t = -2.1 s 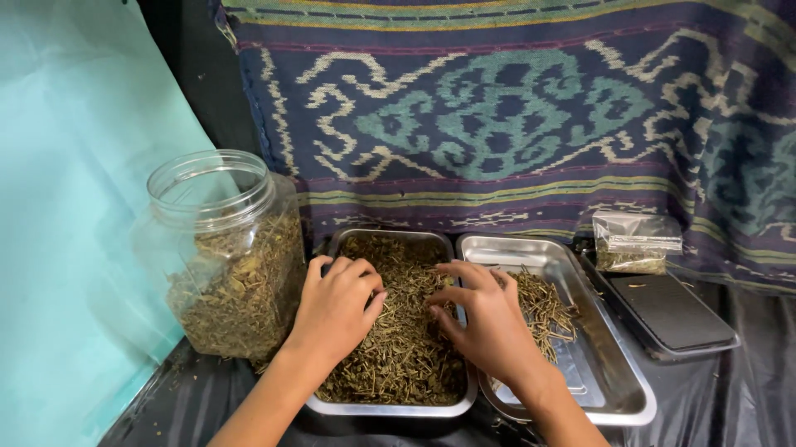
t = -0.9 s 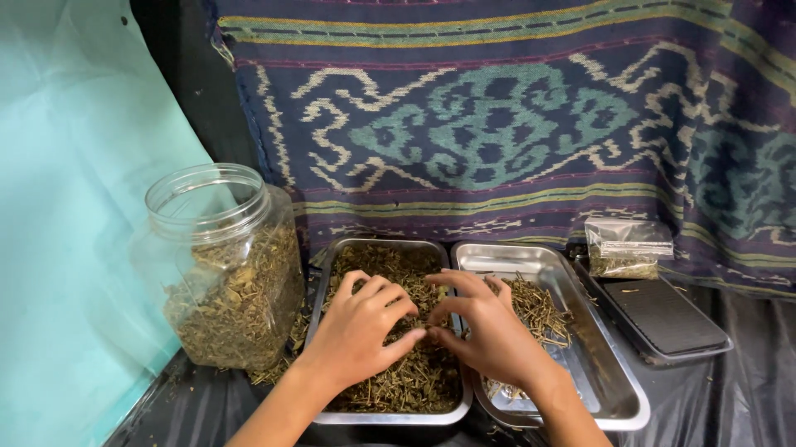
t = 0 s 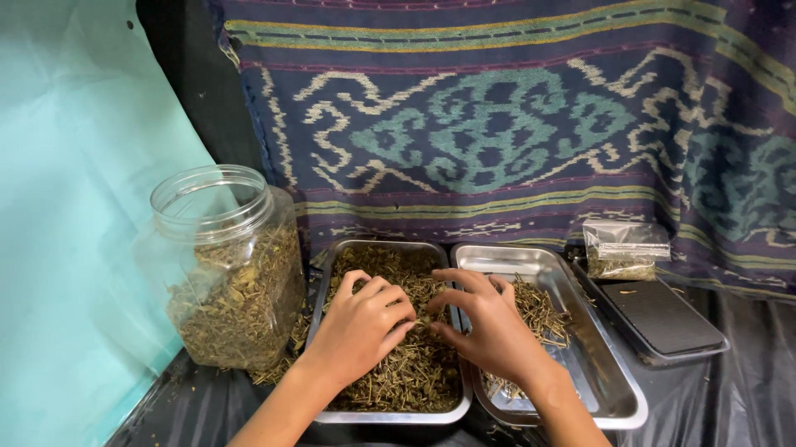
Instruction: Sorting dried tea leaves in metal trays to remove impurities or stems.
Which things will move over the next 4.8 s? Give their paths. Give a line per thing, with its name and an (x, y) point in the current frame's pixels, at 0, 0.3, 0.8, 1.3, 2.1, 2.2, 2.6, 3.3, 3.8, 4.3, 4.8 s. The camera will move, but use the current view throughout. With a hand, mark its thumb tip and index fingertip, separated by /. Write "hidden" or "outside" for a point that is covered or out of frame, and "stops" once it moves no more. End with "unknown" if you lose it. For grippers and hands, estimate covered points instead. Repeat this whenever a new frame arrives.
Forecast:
left hand: (413, 325)/(410, 319) (418, 329)/(415, 315) (242, 195)/(244, 194) (368, 305)/(360, 258) (403, 311)/(390, 301) (404, 304)/(392, 294) (385, 311)/(382, 306) (401, 322)/(399, 317) (411, 343)/(406, 332) (404, 334)/(400, 330) (410, 331)/(404, 323)
right hand: (433, 329)/(429, 317) (435, 324)/(434, 323) (434, 323)/(431, 313) (432, 325)/(429, 316) (431, 329)/(430, 318) (431, 326)/(428, 316) (418, 338)/(413, 322) (425, 322)/(424, 317) (491, 284)/(494, 278) (422, 329)/(422, 324) (436, 317)/(435, 312)

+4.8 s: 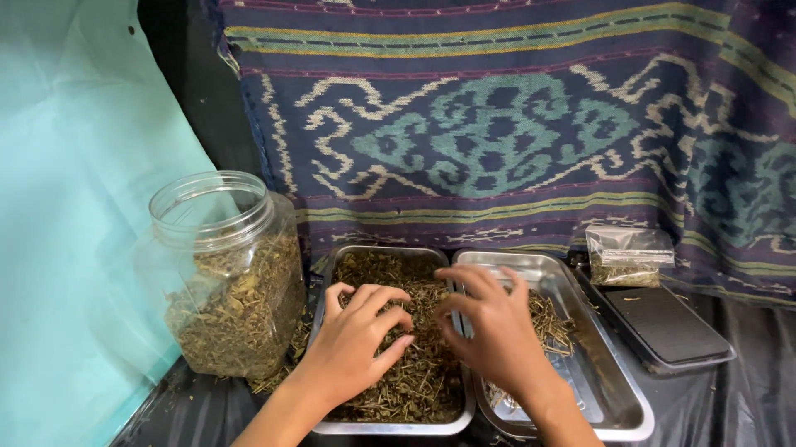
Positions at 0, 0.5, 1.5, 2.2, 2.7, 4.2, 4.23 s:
left hand: (412, 339)/(405, 331) (410, 350)/(410, 346) (397, 329)/(394, 324) (418, 341)/(416, 334) (410, 334)/(411, 332) stops
right hand: (438, 325)/(437, 320) (465, 308)/(473, 299) (448, 359)/(448, 359) (431, 343)/(430, 341) (464, 313)/(458, 304) (453, 334)/(447, 334) (451, 334)/(446, 334)

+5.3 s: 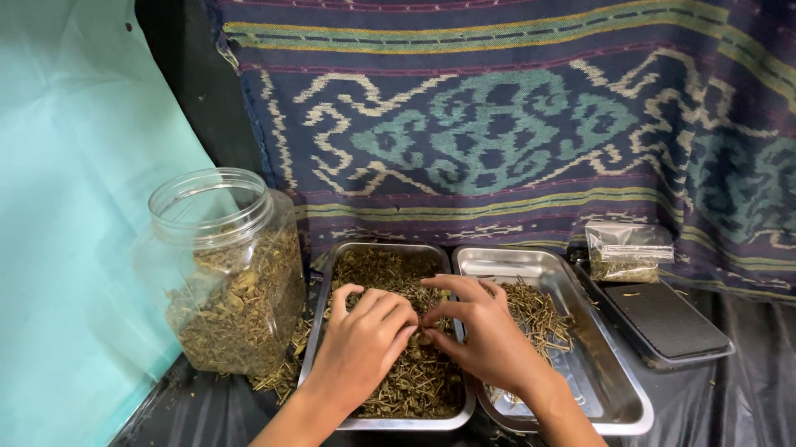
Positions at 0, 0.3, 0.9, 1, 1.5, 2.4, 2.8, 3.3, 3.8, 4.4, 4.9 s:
left hand: (411, 331)/(414, 322) (413, 329)/(410, 320) (389, 319)/(390, 312) (390, 319)/(390, 316) (397, 321)/(398, 314) (399, 324)/(401, 316) (413, 333)/(413, 311) (407, 324)/(405, 322) (413, 323)/(407, 322) (389, 319)/(389, 320) (395, 326)/(395, 324)
right hand: (427, 336)/(425, 331) (423, 330)/(423, 327) (445, 328)/(440, 317) (437, 335)/(428, 319) (427, 343)/(425, 334) (426, 343)/(424, 329) (423, 338)/(427, 332) (450, 306)/(451, 307) (420, 339)/(419, 326) (486, 300)/(488, 297) (428, 341)/(421, 323)

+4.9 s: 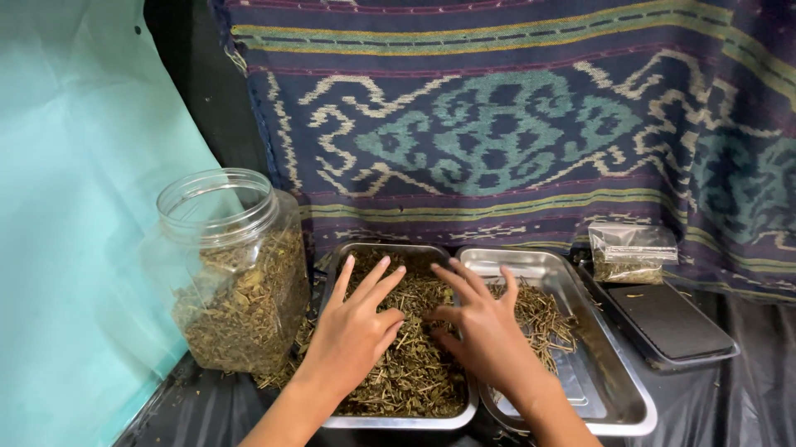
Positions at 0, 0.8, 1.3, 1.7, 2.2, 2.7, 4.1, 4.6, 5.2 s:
left hand: (398, 324)/(398, 322) (409, 327)/(402, 320) (411, 335)/(401, 329) (411, 336)/(402, 328) (401, 333)/(403, 323) (399, 322)/(400, 308) (399, 323)/(393, 318) (402, 323)/(400, 310) (398, 329)/(400, 322)
right hand: (431, 339)/(424, 321) (479, 310)/(487, 294) (442, 324)/(428, 312) (437, 323)/(428, 314) (460, 316)/(460, 305) (436, 324)/(420, 286) (423, 325)/(413, 296) (421, 328)/(423, 326) (428, 324)/(426, 323)

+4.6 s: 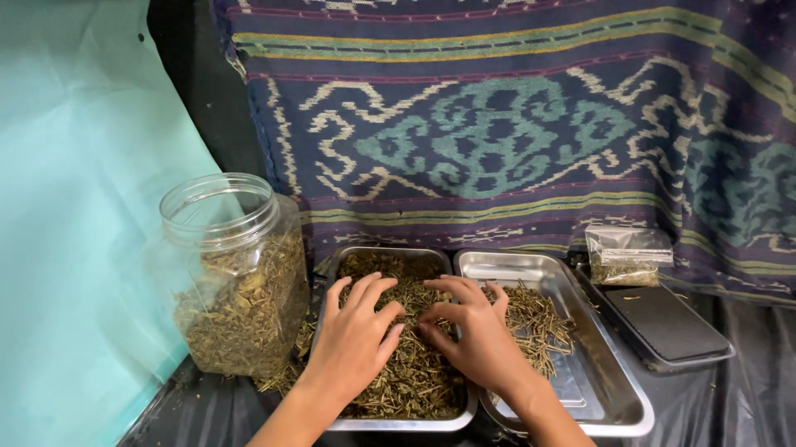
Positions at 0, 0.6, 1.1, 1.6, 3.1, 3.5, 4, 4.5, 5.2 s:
left hand: (401, 326)/(399, 313) (398, 333)/(399, 325) (403, 320)/(405, 313) (396, 324)/(397, 319) (420, 342)/(423, 323) (431, 347)/(432, 335) (430, 361)/(432, 339) (416, 328)/(416, 324) (188, 193)/(193, 199)
right hand: (420, 331)/(422, 329) (427, 327)/(425, 326) (435, 319)/(430, 310) (433, 354)/(444, 350) (428, 347)/(433, 341) (430, 351)/(429, 347) (430, 349)/(429, 348) (435, 334)/(431, 332) (425, 398)/(422, 391)

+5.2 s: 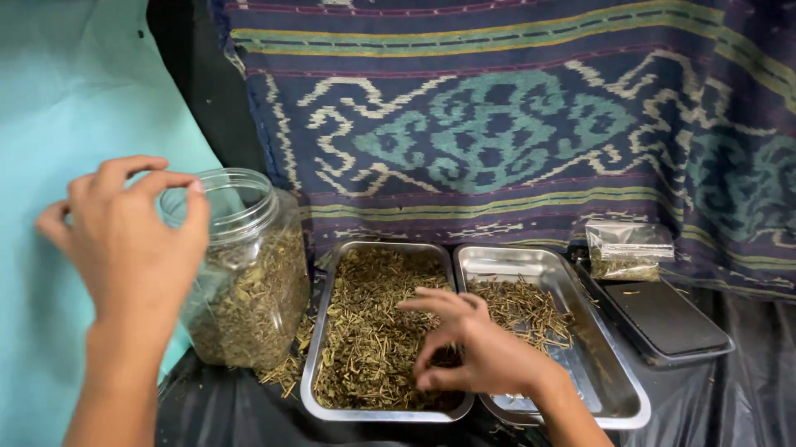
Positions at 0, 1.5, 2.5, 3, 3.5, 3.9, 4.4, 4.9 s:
left hand: (187, 187)/(193, 193) (214, 177)/(218, 189) (398, 312)/(400, 302) (410, 325)/(413, 310) (416, 327)/(416, 319) (432, 339)/(420, 316) (428, 346)/(426, 340) (421, 329)/(422, 323)
right hand: (421, 389)/(419, 382) (435, 318)/(431, 311) (430, 341)/(433, 322) (434, 332)/(434, 324) (428, 331)/(428, 328) (439, 317)/(433, 317) (438, 312)/(439, 315) (448, 302)/(451, 296)

